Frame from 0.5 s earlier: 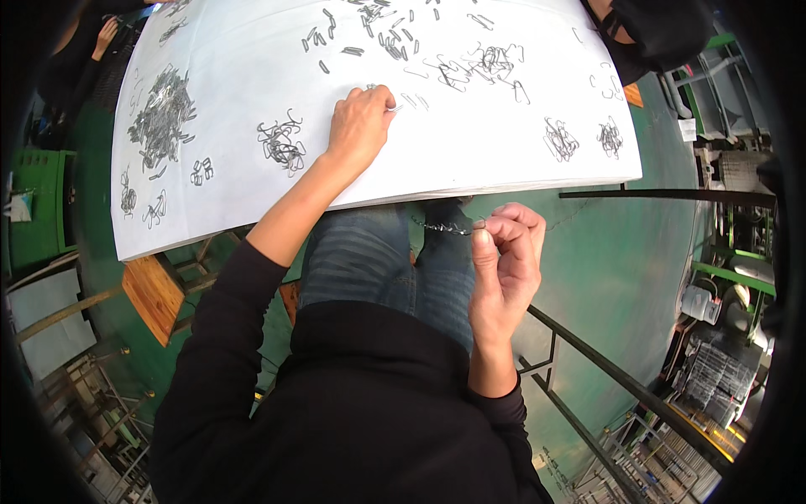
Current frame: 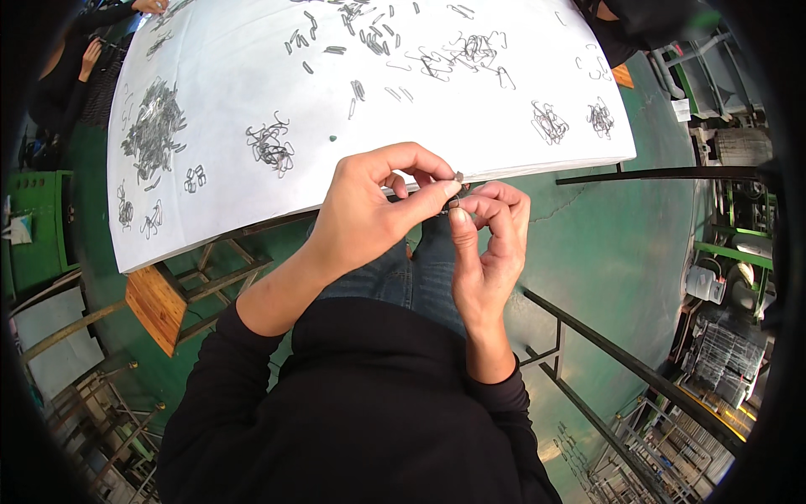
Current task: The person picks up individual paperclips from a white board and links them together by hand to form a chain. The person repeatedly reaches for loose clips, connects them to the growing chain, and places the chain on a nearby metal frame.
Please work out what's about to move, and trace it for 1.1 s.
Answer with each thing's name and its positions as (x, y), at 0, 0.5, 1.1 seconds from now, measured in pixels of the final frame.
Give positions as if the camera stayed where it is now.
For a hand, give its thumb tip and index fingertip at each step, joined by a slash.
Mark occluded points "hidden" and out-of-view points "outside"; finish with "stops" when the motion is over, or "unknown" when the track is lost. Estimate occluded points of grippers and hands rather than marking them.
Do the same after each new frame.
chain of metal paperclips: (448, 205) (424, 200) (422, 216)
left hand: (448, 188)/(447, 181) (445, 210)/(446, 197) (445, 225)/(443, 212)
right hand: (450, 209)/(458, 206) (452, 128)/(453, 125) (443, 105)/(443, 110)

